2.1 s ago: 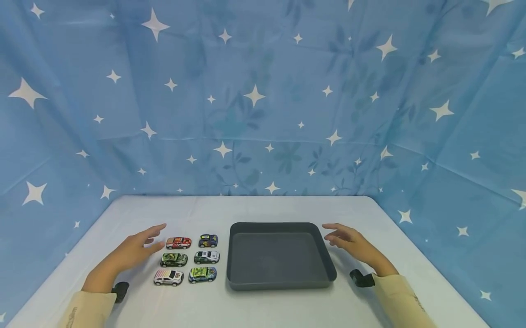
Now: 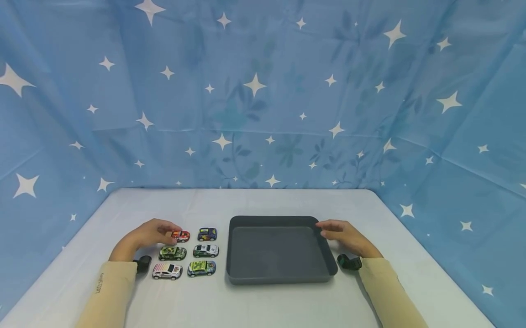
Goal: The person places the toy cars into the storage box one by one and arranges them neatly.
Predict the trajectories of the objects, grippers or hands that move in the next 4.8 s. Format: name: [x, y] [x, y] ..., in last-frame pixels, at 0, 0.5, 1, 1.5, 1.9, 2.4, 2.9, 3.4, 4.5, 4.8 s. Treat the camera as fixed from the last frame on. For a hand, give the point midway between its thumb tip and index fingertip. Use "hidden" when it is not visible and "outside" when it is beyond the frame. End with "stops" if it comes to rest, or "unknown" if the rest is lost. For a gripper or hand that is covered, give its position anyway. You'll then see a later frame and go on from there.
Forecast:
red and orange toy car: [178, 236] [176, 235] [177, 227] [185, 223] [195, 223] [203, 222] [218, 220] [231, 216] [263, 211] [269, 213]
left hand: [181, 238] [179, 237] [180, 230] [188, 226] [198, 227] [207, 226] [222, 222] [236, 219] [266, 213] [273, 214]

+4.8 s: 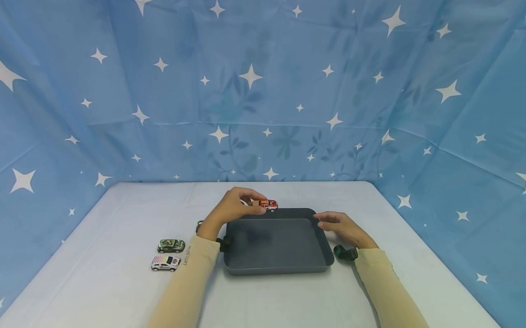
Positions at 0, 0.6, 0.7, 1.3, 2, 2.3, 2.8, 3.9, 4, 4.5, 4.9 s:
red and orange toy car: [265, 205] [274, 210] [277, 210] [288, 214] [294, 220] [292, 226] stops
left hand: [269, 207] [278, 211] [281, 211] [291, 215] [296, 221] [296, 226] [293, 226] [288, 222] [287, 223] [276, 224] [265, 223]

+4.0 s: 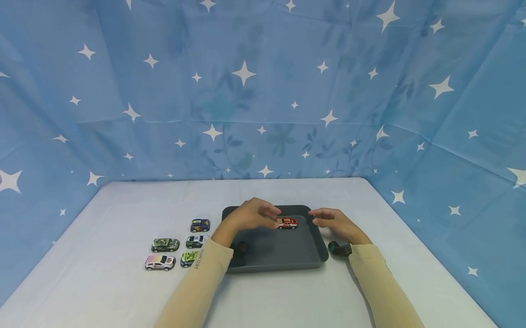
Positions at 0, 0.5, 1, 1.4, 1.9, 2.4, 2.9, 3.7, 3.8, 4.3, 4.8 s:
left hand: [282, 221] [271, 222] [260, 221] [249, 225] [239, 227] [224, 222] [201, 214] [175, 219] [173, 221] [170, 229] [168, 239]

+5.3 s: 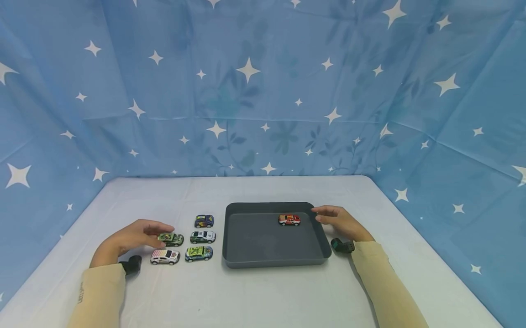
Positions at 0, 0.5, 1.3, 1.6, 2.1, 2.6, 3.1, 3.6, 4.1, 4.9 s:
green camouflage toy car: [170, 240] [171, 239] [171, 229] [174, 223] [183, 217] [196, 217] [208, 220] [220, 224] [227, 222] [246, 216]
left hand: [171, 238] [172, 241] [172, 232] [176, 226] [184, 219] [198, 219] [210, 222] [222, 227] [230, 225] [249, 218]

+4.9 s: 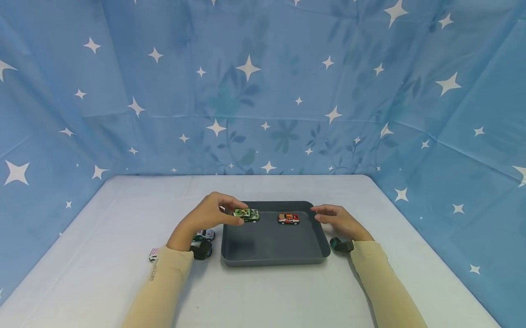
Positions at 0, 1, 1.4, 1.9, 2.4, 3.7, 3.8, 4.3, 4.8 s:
green camouflage toy car: [246, 215] [270, 213] [277, 217] [281, 220] [286, 223] [291, 230] stops
left hand: [249, 217] [273, 215] [279, 218] [285, 221] [291, 224] [296, 231] [296, 229] [288, 222] [275, 223]

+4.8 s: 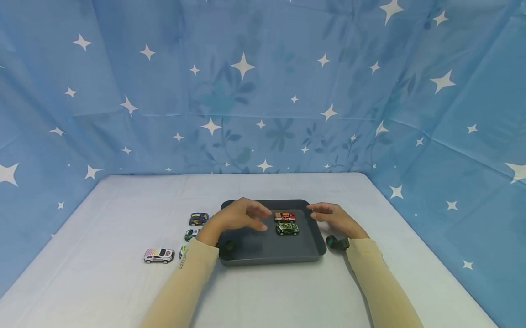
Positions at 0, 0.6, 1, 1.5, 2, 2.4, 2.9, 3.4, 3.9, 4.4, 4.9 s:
left hand: [271, 222] [259, 224] [246, 221] [226, 223] [201, 230] [190, 237] [171, 241] [162, 247] [162, 256] stops

